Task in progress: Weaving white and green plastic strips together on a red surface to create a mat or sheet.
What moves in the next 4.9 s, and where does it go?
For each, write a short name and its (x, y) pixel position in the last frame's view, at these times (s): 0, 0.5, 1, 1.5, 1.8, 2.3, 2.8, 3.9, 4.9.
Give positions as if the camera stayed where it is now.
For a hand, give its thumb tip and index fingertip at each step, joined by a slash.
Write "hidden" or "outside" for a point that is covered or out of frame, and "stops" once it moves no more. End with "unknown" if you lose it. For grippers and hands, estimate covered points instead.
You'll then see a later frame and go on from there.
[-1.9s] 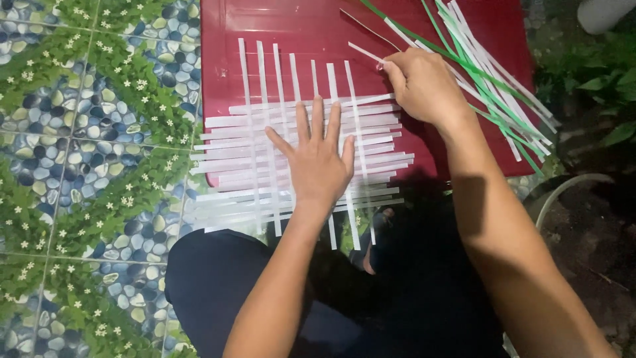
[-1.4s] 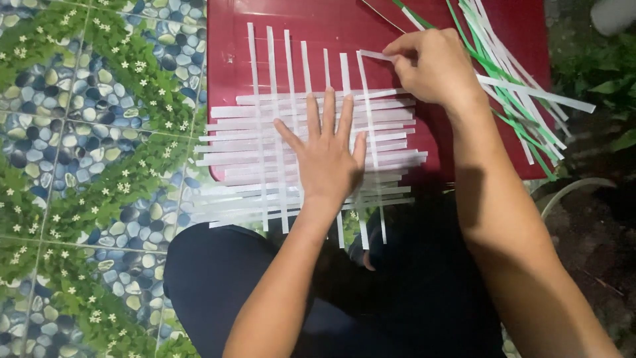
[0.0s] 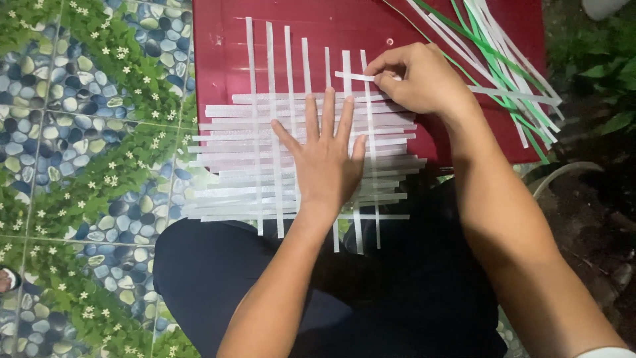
woven white strip mat: (303, 151) (304, 130) (296, 99) (292, 99) stops
white plastic strip: (447, 87) (465, 72) (422, 126) (423, 119) (424, 121) (398, 120) (401, 120) (445, 51) (419, 32)
left hand: (364, 136)/(352, 93) (361, 109)/(347, 68) (349, 71)/(331, 33) (340, 70)/(333, 34) (328, 69)/(335, 35) (321, 66)/(327, 37) (321, 69)/(328, 35) (333, 85)/(319, 43) (336, 89)/(323, 46)
right hand: (379, 76)/(367, 76) (396, 42)/(389, 38) (361, 159)/(360, 135) (352, 138)/(363, 135) (349, 151)/(353, 121) (319, 146)/(327, 119) (319, 141)/(329, 105) (377, 19)/(374, 25) (360, 22)/(348, 26)

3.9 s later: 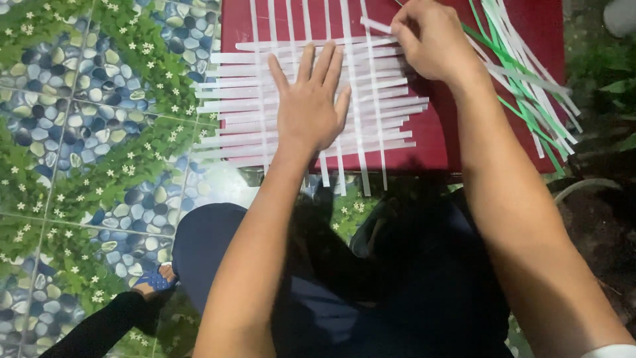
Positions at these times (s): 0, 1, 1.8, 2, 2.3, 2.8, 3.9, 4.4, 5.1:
white plastic strip: (465, 60) (440, 41) (434, 38) (432, 35) (432, 37) (403, 26) (398, 34) stops
right hand: (399, 26)/(396, 32) (382, 28)/(370, 32) (367, 24)/(359, 27) (370, 29)/(359, 21) (389, 31)/(380, 28) (373, 29)/(370, 17) (394, 108)/(372, 34) (408, 117)/(386, 75) (411, 134)/(398, 101)

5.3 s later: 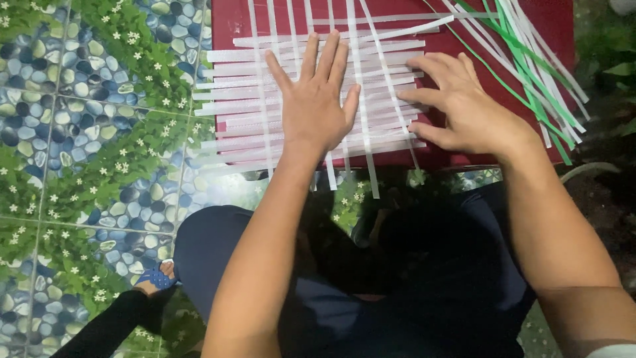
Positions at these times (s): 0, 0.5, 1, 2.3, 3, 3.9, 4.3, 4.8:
white plastic strip: (404, 17) (404, 17) (404, 17) (407, 16) (411, 12) (402, 16) (391, 15) (391, 15)
right hand: (413, 130)/(399, 99) (414, 116)/(398, 89) (415, 108)/(408, 89) (389, 16)/(395, 9) (387, 14)/(382, 11) (311, 11)/(340, 33) (302, 8)/(315, 26) (314, 14)/(329, 30)

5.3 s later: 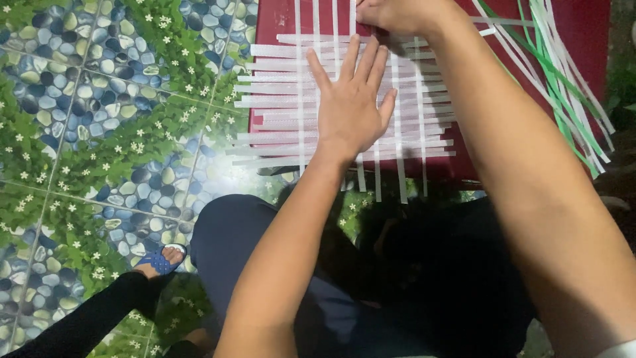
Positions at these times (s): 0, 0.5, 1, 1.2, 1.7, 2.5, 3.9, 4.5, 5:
white plastic strip: (449, 19) (448, 17) (441, 17) (439, 17) (437, 14) (438, 13) (421, 21) (411, 22) (407, 22)
left hand: (397, 90)/(385, 46) (398, 90)/(385, 48) (396, 91)/(384, 53) (396, 91)/(383, 53) (396, 90)/(382, 53) (357, 63)/(331, 24) (352, 64)/(319, 25) (351, 65)/(322, 23) (352, 67)/(333, 28)
right hand: (362, 14)/(374, 34) (369, 13)/(372, 16) (364, 9)/(362, 16) (364, 21)/(363, 11) (368, 24)/(364, 29) (367, 18)/(366, 11) (365, 17)/(363, 16) (362, 19)/(352, 11) (352, 6)/(352, 11)

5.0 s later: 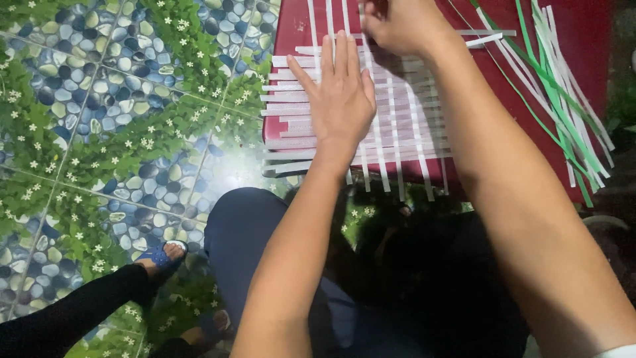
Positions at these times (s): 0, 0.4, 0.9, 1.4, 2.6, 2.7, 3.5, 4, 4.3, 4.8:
white plastic strip: (423, 34) (423, 34) (423, 34) (423, 34) (414, 25) (412, 26) (416, 28) (414, 34) (416, 38) (410, 38)
left hand: (369, 72)/(352, 36) (367, 73)/(353, 50) (368, 73)/(352, 41) (368, 73)/(352, 46) (359, 77)/(331, 39) (359, 77)/(330, 39) (360, 77)/(324, 49) (360, 78)/(324, 47) (364, 77)/(328, 47) (359, 76)/(330, 48)
right hand: (371, 16)/(371, 20) outside/(341, 14) (337, 5)/(342, 23) (333, 16)/(340, 29) (379, 22)/(390, 9) (384, 33)/(385, 28) (373, 36)/(373, 30) (376, 30)/(373, 22) (380, 35)/(377, 29) (378, 35)/(386, 28)

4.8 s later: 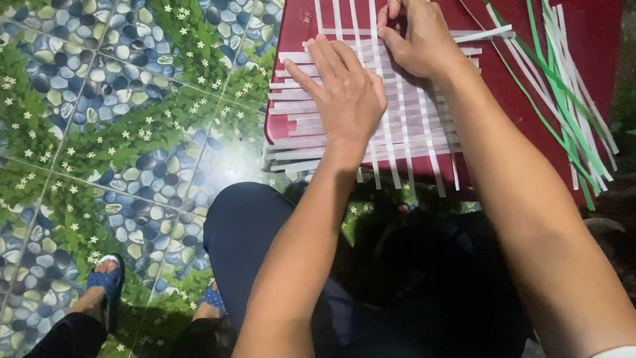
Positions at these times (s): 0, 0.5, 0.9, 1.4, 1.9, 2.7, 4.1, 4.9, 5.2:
left hand: (366, 71)/(336, 40) (363, 73)/(334, 38) (367, 72)/(338, 46) (368, 73)/(342, 48) (371, 74)/(340, 45) (369, 73)/(342, 49) (367, 71)/(342, 47) (369, 72)/(342, 48) (371, 71)/(344, 16)
right hand: (386, 28)/(395, 22) (339, 34)/(328, 26) (336, 31)/(338, 36) (374, 32)/(370, 26) (389, 32)/(389, 25) (388, 26)/(386, 28) (371, 23)/(371, 28) (370, 28)/(367, 30) (375, 30)/(365, 29)

